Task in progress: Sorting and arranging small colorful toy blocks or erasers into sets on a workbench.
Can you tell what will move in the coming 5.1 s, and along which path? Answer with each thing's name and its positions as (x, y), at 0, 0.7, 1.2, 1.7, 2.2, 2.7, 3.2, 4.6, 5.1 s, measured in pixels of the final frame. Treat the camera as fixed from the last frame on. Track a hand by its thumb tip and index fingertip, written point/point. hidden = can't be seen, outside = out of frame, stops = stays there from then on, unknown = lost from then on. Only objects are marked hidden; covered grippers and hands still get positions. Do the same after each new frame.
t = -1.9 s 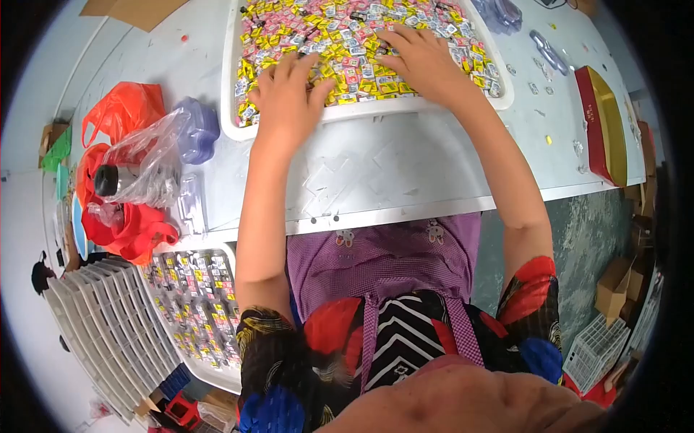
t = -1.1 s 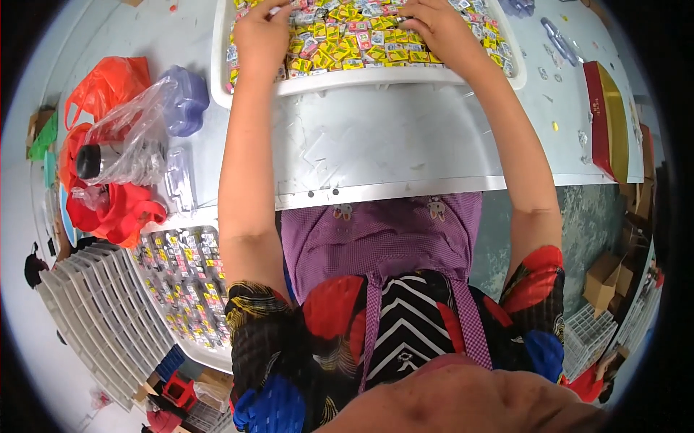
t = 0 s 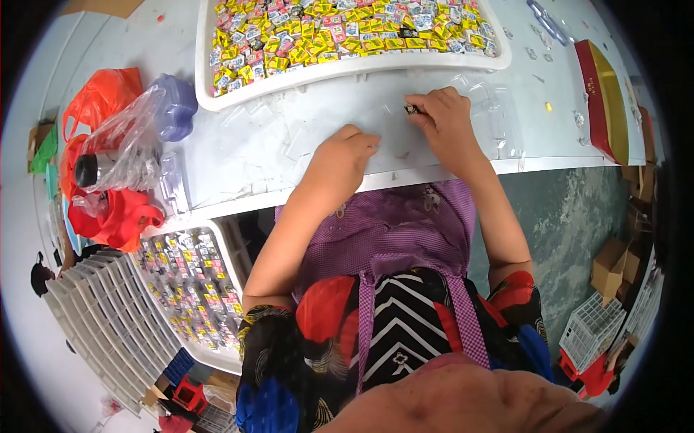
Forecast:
black eraser: (411, 109) (412, 129) (410, 132) (408, 131) (406, 129) (415, 137) stops
left hand: (370, 151)/(376, 141) (395, 131)/(394, 124) (390, 133)/(389, 120) (370, 156)/(373, 141) (389, 144)/(387, 137) (341, 37)/(340, 25) (349, 42)/(351, 27) (323, 97)/(325, 85) (349, 23)/(347, 18)
right hand: (412, 118)/(406, 103) (423, 134)/(412, 118) (421, 144)/(411, 123) (414, 160)/(399, 137) (411, 157)/(400, 135) (414, 6)/outside (443, 15)/(440, 6) (389, 159)/(372, 156) (456, 111)/(451, 96)

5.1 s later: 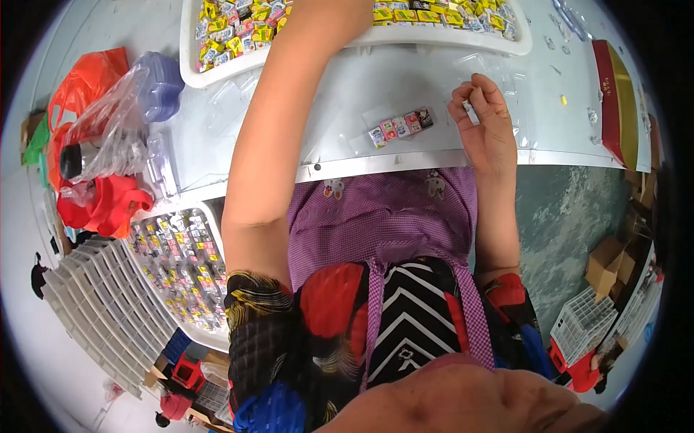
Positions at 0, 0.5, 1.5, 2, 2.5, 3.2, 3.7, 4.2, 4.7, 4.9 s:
white and blue eraser: hidden (371, 83) (365, 144) (365, 141) (364, 140) stops
white and blue eraser: hidden hidden hidden hidden hidden (459, 42) (444, 40) hidden hidden hidden
left hand: outside (363, 93)/(366, 80) (364, 159)/(363, 137) (364, 159)/(364, 131) (367, 137)/(366, 108) (352, 138)/(351, 132) (355, 138)/(352, 135) (356, 160)/(361, 137) (346, 168)/(339, 147) (349, 166)/(345, 145)
right hand: (468, 94)/(464, 78) (439, 159)/(436, 152) (439, 163)/(437, 140) (472, 26)/(465, 12) (472, 21)/(465, 11) (452, 48)/(450, 28) (448, 49)/(441, 31) (409, 117)/(404, 99) (391, 122)/(386, 107) (392, 122)/(388, 108)

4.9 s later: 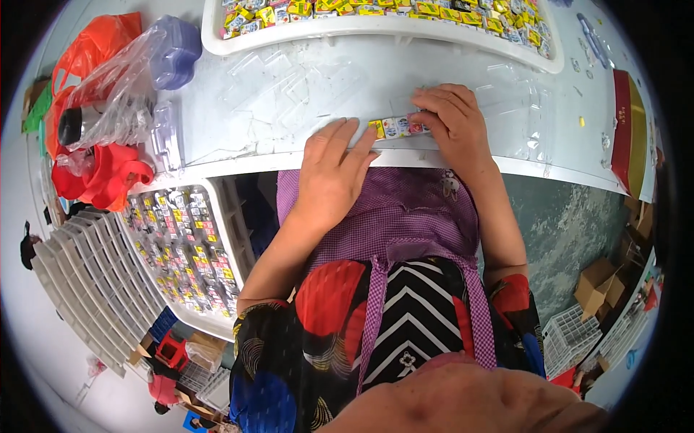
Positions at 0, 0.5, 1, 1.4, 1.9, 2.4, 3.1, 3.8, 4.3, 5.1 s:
clear plastic blister pack: (410, 123) (410, 123) (410, 123) (410, 123) (410, 123) (410, 123) (410, 123) (410, 123) (395, 125) (388, 128)
black eraser: (463, 6) (463, 6) (463, 6) (441, 32) (414, 65) (390, 97) (395, 110) (389, 109) (386, 108) hidden
white and blue eraser: hidden hidden hidden hidden (506, 63) (457, 89) (488, 100) (458, 100) hidden hidden
left hand: (369, 156)/(368, 134) (367, 158)/(370, 134) (383, 108)/(399, 80) outside (457, 3)/(458, 5) (386, 96)/(388, 86) (389, 107)/(394, 97) (386, 155)/(389, 113) (384, 151)/(380, 111) (387, 155)/(381, 103)
right hand: (418, 117)/(417, 102) (418, 130)/(410, 104) (453, 99)/(452, 61) (484, 6)/outside (500, 75)/(509, 49) (457, 104)/(452, 77) (485, 109)/(492, 87) (464, 110)/(463, 84) (408, 114)/(389, 93) (388, 145)/(388, 95)

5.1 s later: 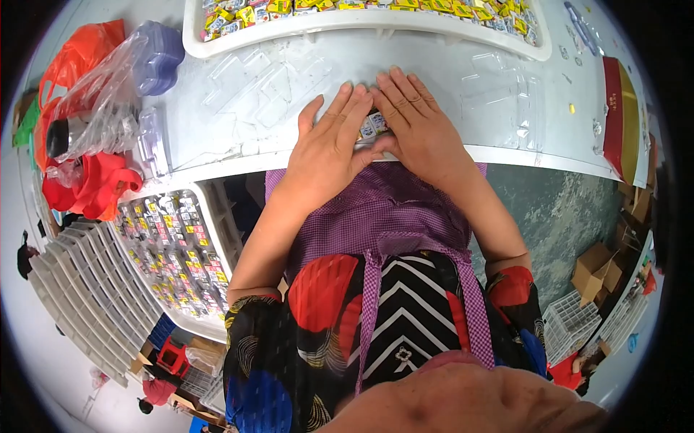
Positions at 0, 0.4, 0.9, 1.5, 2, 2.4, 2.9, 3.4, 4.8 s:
clear plastic blister pack: (373, 123) (374, 112) (375, 108) (374, 112) (396, 100) (369, 108) (182, 137) (219, 112) hidden
clear plastic blister pack: hidden hidden hidden hidden hidden hidden (264, 113) (354, 104) hidden
black eraser: (438, 110) (438, 110) (438, 110) (438, 110) (427, 97) (408, 93) (181, 105) (232, 78) hidden
pink eraser: hidden hidden hidden hidden (415, 100) (396, 100) (179, 119) (224, 93) hidden
white and blue eraser: hidden hidden hidden hidden (403, 103) (384, 109) (181, 129) (221, 103) hidden
pink eraser: hidden hidden hidden hidden (391, 108) (371, 118) (183, 138) (217, 114) hidden
white and blue eraser: hidden hidden hidden hidden hidden (359, 125) (184, 149) (215, 125) hidden
white and blue eraser: hidden hidden hidden hidden hidden (348, 135) (185, 159) (212, 136) hidden
yellow eraser: (361, 126) (361, 126) (361, 126) (361, 126) (348, 136) (340, 142) (188, 167) (212, 145) hidden
white and blue eraser: hidden hidden hidden hidden hidden (368, 91) (165, 133) (202, 102) hidden
black eraser: hidden hidden hidden hidden hidden hidden (165, 157) (196, 127) hidden
white and blue eraser: hidden hidden hidden hidden hidden hidden (163, 148) (197, 114) hidden
left hand: (374, 151)/(365, 98) (378, 160)/(365, 95) (376, 149)/(366, 90) (356, 140)/(345, 81) (370, 81)/(370, 67) (339, 88)/(339, 85) (160, 142)/(161, 143) (199, 104)/(195, 103) outside
right hand: (375, 140)/(373, 90) (373, 141)/(373, 81) (373, 137)/(374, 78) (362, 159)/(359, 92) (446, 97)/(422, 60) (467, 102)/(448, 58) (268, 113)/(245, 89) (376, 129)/(364, 93) outside

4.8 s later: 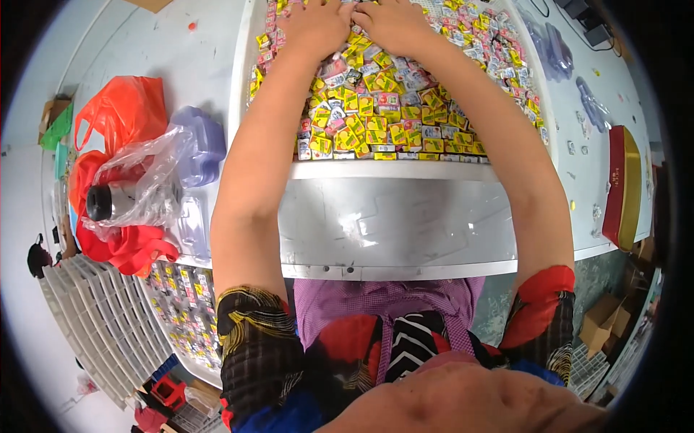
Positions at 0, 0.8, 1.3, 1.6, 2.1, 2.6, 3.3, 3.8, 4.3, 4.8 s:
yellow eraser: hidden hidden (483, 115) (457, 210) (435, 212) (428, 207) (431, 210) stops
pink eraser: hidden hidden hidden hidden (382, 181) (413, 202) (424, 205) (423, 218) stops
black eraser: hidden hidden hidden hidden hidden (457, 95) (457, 95) (457, 91) (459, 152) (406, 208)
left hand: (344, 4)/outside (386, 61)/(373, 65) (347, 102)/(343, 93) (370, 101)/(365, 90) (369, 169)/(368, 161) (407, 202)/(407, 189) (412, 197)/(409, 191) (402, 108)/(411, 92) (391, 185)/(396, 169) (393, 208)/(391, 207)
right hand: (345, 21)/(362, 14) (396, 65)/(399, 64) (482, 121)/(474, 105) (458, 202)/(447, 188) (441, 199)/(426, 190) (429, 191)/(420, 179) (432, 205)/(427, 192) (457, 96)/(460, 86) (459, 156)/(459, 140) (413, 205)/(410, 198)

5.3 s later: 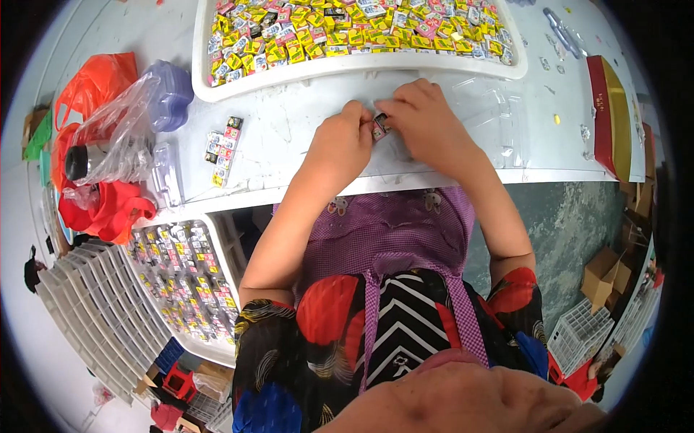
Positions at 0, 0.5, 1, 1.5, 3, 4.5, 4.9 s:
left hand: (365, 124)/(362, 121) (366, 36)/(372, 25) (399, 37)/(399, 29) (396, 49)/(395, 36) (336, 145)/(333, 132) (333, 153)/(333, 142) (346, 149)/(349, 140)
right hand: (393, 117)/(381, 109) (440, 41)/(428, 24) (440, 38)/(430, 27) (389, 126)/(381, 120) (344, 13)/(335, 7) (388, 171)/(378, 148) (374, 178)/(360, 149)

